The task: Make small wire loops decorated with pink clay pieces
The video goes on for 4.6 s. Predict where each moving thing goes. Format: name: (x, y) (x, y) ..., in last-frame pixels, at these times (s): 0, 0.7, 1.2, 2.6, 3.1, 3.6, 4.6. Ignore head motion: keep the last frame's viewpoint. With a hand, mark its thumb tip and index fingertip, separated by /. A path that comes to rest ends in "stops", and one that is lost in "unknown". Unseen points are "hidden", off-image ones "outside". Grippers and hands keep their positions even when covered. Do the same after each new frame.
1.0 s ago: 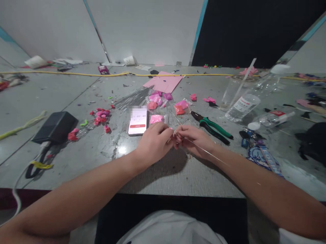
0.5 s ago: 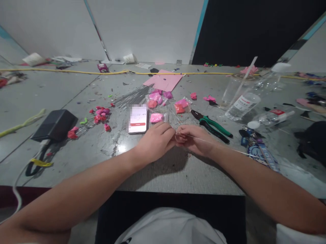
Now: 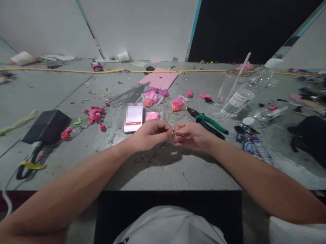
left hand: (171, 134)/(170, 138) (173, 137)/(170, 141) (169, 130)/(173, 129) (170, 129)/(170, 131) (168, 130)/(171, 131) (169, 129)/(170, 133) (166, 124)/(170, 125)
right hand: (176, 137)/(184, 135) (180, 136)/(186, 140) (174, 130)/(182, 133) (174, 128)/(179, 134) (173, 130)/(178, 136) (173, 130)/(178, 137) (172, 132)/(175, 131)

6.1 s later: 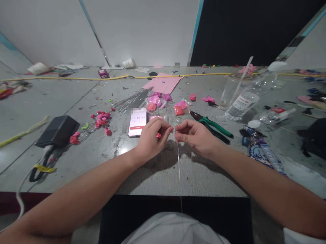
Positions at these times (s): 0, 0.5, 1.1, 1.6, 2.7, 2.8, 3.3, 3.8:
thin silver wire with pink clay piece: (178, 148) (179, 146) (180, 144) (177, 143) (179, 142) (178, 142) (177, 142) (173, 142)
right hand: (174, 137)/(178, 132) (175, 135)/(177, 130) (177, 137)/(177, 136) (174, 134)/(178, 134) (173, 134)/(178, 135) (172, 135)/(178, 136) (176, 139)/(179, 139) (174, 139)/(178, 144)

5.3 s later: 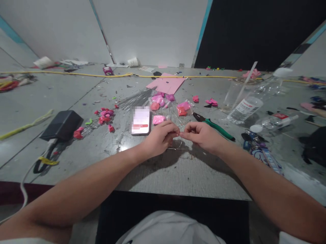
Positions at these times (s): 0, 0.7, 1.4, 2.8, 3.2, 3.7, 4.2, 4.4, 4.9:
right hand: (175, 135)/(187, 138) (183, 127)/(191, 134) (180, 127)/(180, 132) (180, 133)/(182, 135) (183, 135)/(178, 135) (182, 130)/(183, 135) (176, 135)/(181, 134) (177, 137)/(181, 134) (178, 135)/(180, 136)

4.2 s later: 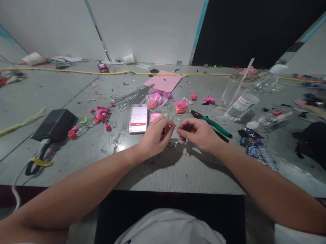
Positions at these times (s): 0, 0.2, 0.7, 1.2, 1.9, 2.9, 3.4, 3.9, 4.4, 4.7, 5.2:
thin silver wire with pink clay piece: (177, 142) (178, 141) (178, 140) (178, 142) (178, 140) (179, 138) (179, 139) (179, 133) (180, 136) stops
left hand: (172, 128)/(174, 130) (174, 128)/(174, 130) (177, 130)/(175, 131) (180, 135)/(177, 134) (178, 132)/(177, 133) (178, 130)/(177, 132) (180, 130)/(177, 136) (178, 127)/(174, 131) (180, 129)/(174, 132) (180, 132)/(174, 135) (181, 133)/(174, 135)
right hand: (174, 132)/(179, 132) (175, 134)/(179, 132) (176, 133)/(178, 134) (179, 139)/(177, 145) (177, 129)/(182, 136) (179, 124)/(185, 131) (182, 123)/(185, 134) (182, 127)/(184, 126) (180, 122)/(183, 126) (178, 125)/(180, 129) (182, 127)/(183, 126)

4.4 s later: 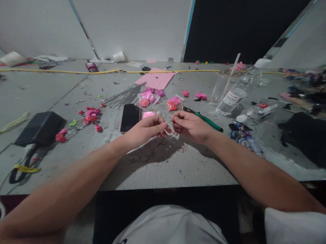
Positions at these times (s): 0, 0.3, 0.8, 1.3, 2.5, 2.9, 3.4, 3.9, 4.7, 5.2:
thin silver wire with pink clay piece: (171, 133) (169, 135) (171, 135) (168, 129) (167, 137) (166, 137) (169, 137) (170, 137) (167, 134) (168, 132)
left hand: (170, 125)/(165, 129) (171, 129)/(166, 132) (172, 130)/(166, 132) (169, 123)/(163, 126) (167, 130)/(167, 133) (163, 130)/(166, 134) (163, 130)/(166, 134) (166, 129)/(168, 132) (169, 129)/(166, 131) (169, 127)/(165, 130)
right hand: (171, 119)/(174, 122) (169, 122)/(171, 126) (172, 123)/(174, 123) (177, 110)/(179, 112) (166, 130)/(172, 132) (168, 134)/(174, 135) (169, 131)/(175, 134) (168, 127)/(172, 134) (169, 129)/(171, 133) (169, 130)/(170, 131)

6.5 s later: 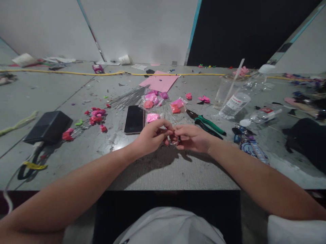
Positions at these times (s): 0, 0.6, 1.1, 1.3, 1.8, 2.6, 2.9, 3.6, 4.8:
right hand: (173, 134)/(172, 137) (173, 133)/(174, 138) (172, 134)/(175, 137) (168, 136)/(171, 141) (173, 134)/(177, 136) (171, 126)/(178, 131) (171, 127)/(174, 130) (170, 128)/(175, 131) (172, 131)/(175, 134)

